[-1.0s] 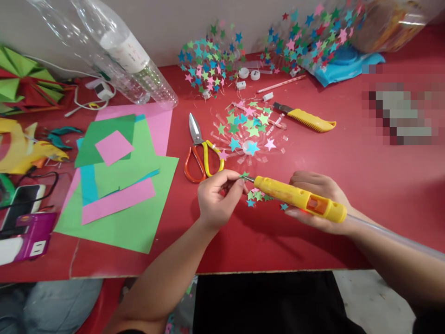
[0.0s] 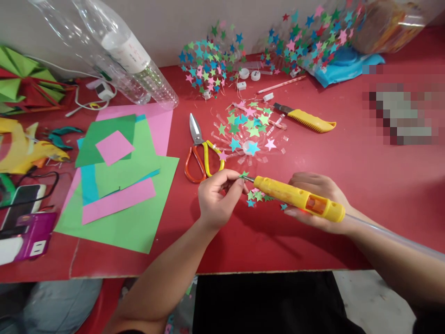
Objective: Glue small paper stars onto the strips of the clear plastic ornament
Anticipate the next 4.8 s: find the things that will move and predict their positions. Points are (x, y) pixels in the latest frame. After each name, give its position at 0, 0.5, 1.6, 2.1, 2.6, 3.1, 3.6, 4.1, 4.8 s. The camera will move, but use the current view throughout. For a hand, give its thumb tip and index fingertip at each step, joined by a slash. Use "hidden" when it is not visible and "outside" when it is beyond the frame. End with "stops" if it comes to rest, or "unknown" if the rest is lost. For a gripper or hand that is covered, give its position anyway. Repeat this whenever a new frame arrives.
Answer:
yellow hot glue gun: (299, 198) (292, 194) hidden (328, 181) stops
small green paper star: (244, 175) (247, 181) (250, 185) hidden hidden hidden (242, 167) (240, 167) hidden
left hand: (242, 178)/(244, 186) (242, 186)/(246, 191) (248, 185)/(246, 189) (237, 175)/(238, 165) (242, 171)/(242, 162) (242, 172)/(243, 165) (241, 171)/(243, 164) (238, 170)/(240, 165) (237, 161)/(236, 166)
right hand: (284, 209)/(296, 210) (283, 203)/(292, 202) (257, 186)/(258, 186) (259, 168)/(257, 171) (253, 170)/(253, 172) (255, 168)/(250, 170) (251, 166)/(251, 169) stops

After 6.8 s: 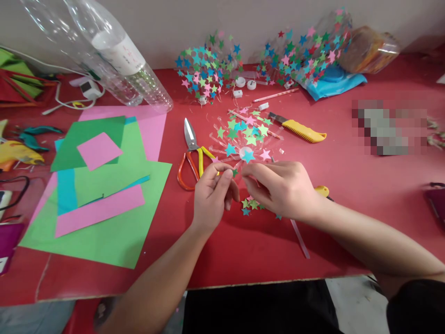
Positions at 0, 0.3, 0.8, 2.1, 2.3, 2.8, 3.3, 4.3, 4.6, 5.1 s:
yellow hot glue gun: (321, 191) (321, 191) (321, 191) (321, 191) (321, 191) (321, 191) (321, 191) (321, 191) (321, 191) (285, 185)
left hand: (232, 169)/(234, 174) (237, 172)/(236, 178) (236, 175)/(237, 178) (227, 175)/(228, 170) (227, 180)/(226, 178) (251, 196)/(252, 196) (249, 195)/(250, 197) (256, 200)/(250, 208) (257, 201)/(256, 206) (249, 198)/(247, 206)
right hand: (247, 178)/(248, 181) (247, 177)/(246, 177) (245, 180)/(246, 177) (261, 164)/(255, 157) (276, 161)/(269, 156) (274, 198)/(274, 199) (263, 201)/(265, 204) (268, 192)/(262, 191) (272, 190)/(267, 187) (306, 192)/(295, 189)

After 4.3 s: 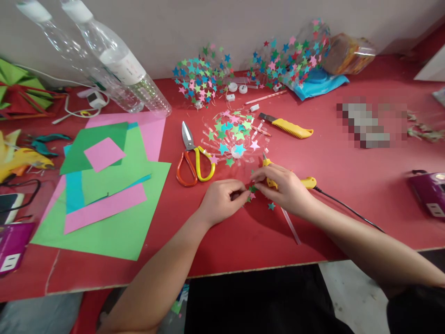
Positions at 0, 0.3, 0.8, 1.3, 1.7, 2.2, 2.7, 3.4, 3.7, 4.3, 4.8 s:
yellow hot glue gun: (275, 181) (275, 181) (276, 178) (292, 191) (285, 192) (284, 192) (284, 192) (282, 192) (281, 189) (288, 194) (279, 185)
small green paper star: (252, 188) (252, 189) (246, 186) (236, 178) (235, 177) (236, 177) (236, 177) (235, 176) (235, 177) (238, 178) (240, 179)
left hand: (248, 191)/(243, 200) (248, 192)/(249, 197) (241, 189)/(239, 196) (231, 182)/(232, 191) (231, 181)/(231, 190) (231, 181)/(232, 190) (231, 181)/(233, 190) (231, 181)/(232, 189) (231, 182)/(233, 188) (233, 182)/(234, 189) (236, 182)/(235, 190)
right hand: (258, 183)/(252, 182) (261, 180)/(256, 178) (295, 183)/(285, 181) (280, 208)/(285, 200) (272, 205)/(284, 208) (272, 203)/(286, 207) (271, 203)/(283, 207) (271, 203)/(286, 207) (272, 201)/(284, 198) (276, 205)/(285, 205) (296, 191)/(283, 180)

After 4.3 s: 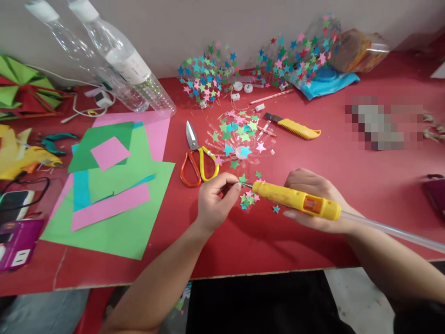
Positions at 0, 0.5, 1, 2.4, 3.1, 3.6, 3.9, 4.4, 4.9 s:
yellow hot glue gun: (296, 199) (284, 188) hidden (281, 205) stops
small green paper star: (243, 180) (245, 181) (252, 187) hidden hidden (247, 175) (244, 175) (241, 168) hidden
left hand: (238, 184)/(239, 192) (241, 184)/(239, 193) (249, 188)/(247, 193) (246, 188)/(250, 171) (246, 188)/(251, 171) (245, 181)/(248, 174) (243, 176)/(244, 175) (241, 169)/(240, 168) (241, 162)/(238, 166)
right hand: (283, 210)/(293, 209) (302, 194)/(289, 183) (258, 189)/(259, 193) (256, 174)/(255, 178) (255, 176)/(256, 179) (254, 174)/(256, 179) (250, 174)/(252, 180) (252, 172)/(251, 170) (255, 168)/(254, 168)

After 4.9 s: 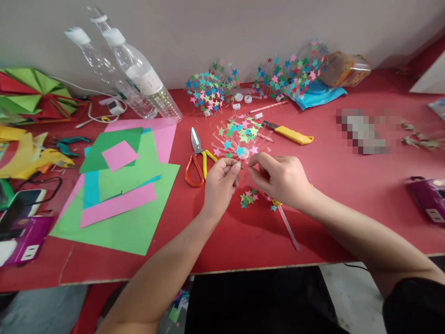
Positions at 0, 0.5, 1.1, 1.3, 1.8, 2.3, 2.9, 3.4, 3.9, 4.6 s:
yellow hot glue gun: (277, 200) (277, 200) (277, 200) (277, 200) (277, 200) (277, 200) (277, 200) (277, 200) (287, 175) (296, 183)
left hand: (241, 163)/(238, 167) (242, 164)/(239, 170) (241, 165)/(238, 168) (241, 164)/(238, 169) (243, 165)/(240, 171) (241, 168)/(241, 166) (228, 167)/(228, 163) (254, 196)/(253, 194) (262, 188)/(263, 186) (263, 187)/(261, 193)
right hand: (253, 167)/(253, 168) (252, 168)/(252, 168) (248, 170)/(249, 168) (248, 170)/(249, 169) (248, 171)/(250, 171) (250, 167)/(251, 168) (265, 157)/(264, 160) (295, 191)/(283, 185) (301, 186)/(292, 177) (287, 200)/(296, 197)

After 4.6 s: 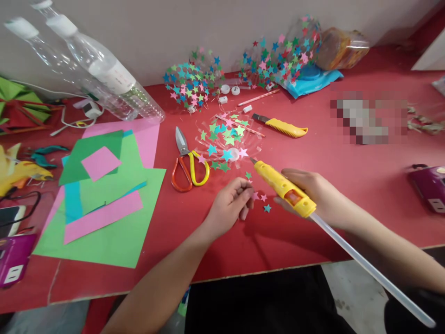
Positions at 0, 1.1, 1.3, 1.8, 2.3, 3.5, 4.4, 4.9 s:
yellow hot glue gun: (284, 188) (245, 217) (240, 222) (277, 199) (276, 191) stops
small pink paper star: (254, 196) hidden hidden (238, 186) (236, 181) stops
left hand: (253, 189)/(251, 195) (245, 196)/(246, 206) (244, 197)/(245, 198) (235, 183)/(235, 191) stops
right hand: (279, 203)/(288, 199) (254, 203)/(259, 205) (252, 203)/(254, 205) (272, 205)/(281, 203) (271, 201)/(286, 209) (267, 201)/(282, 206) stops

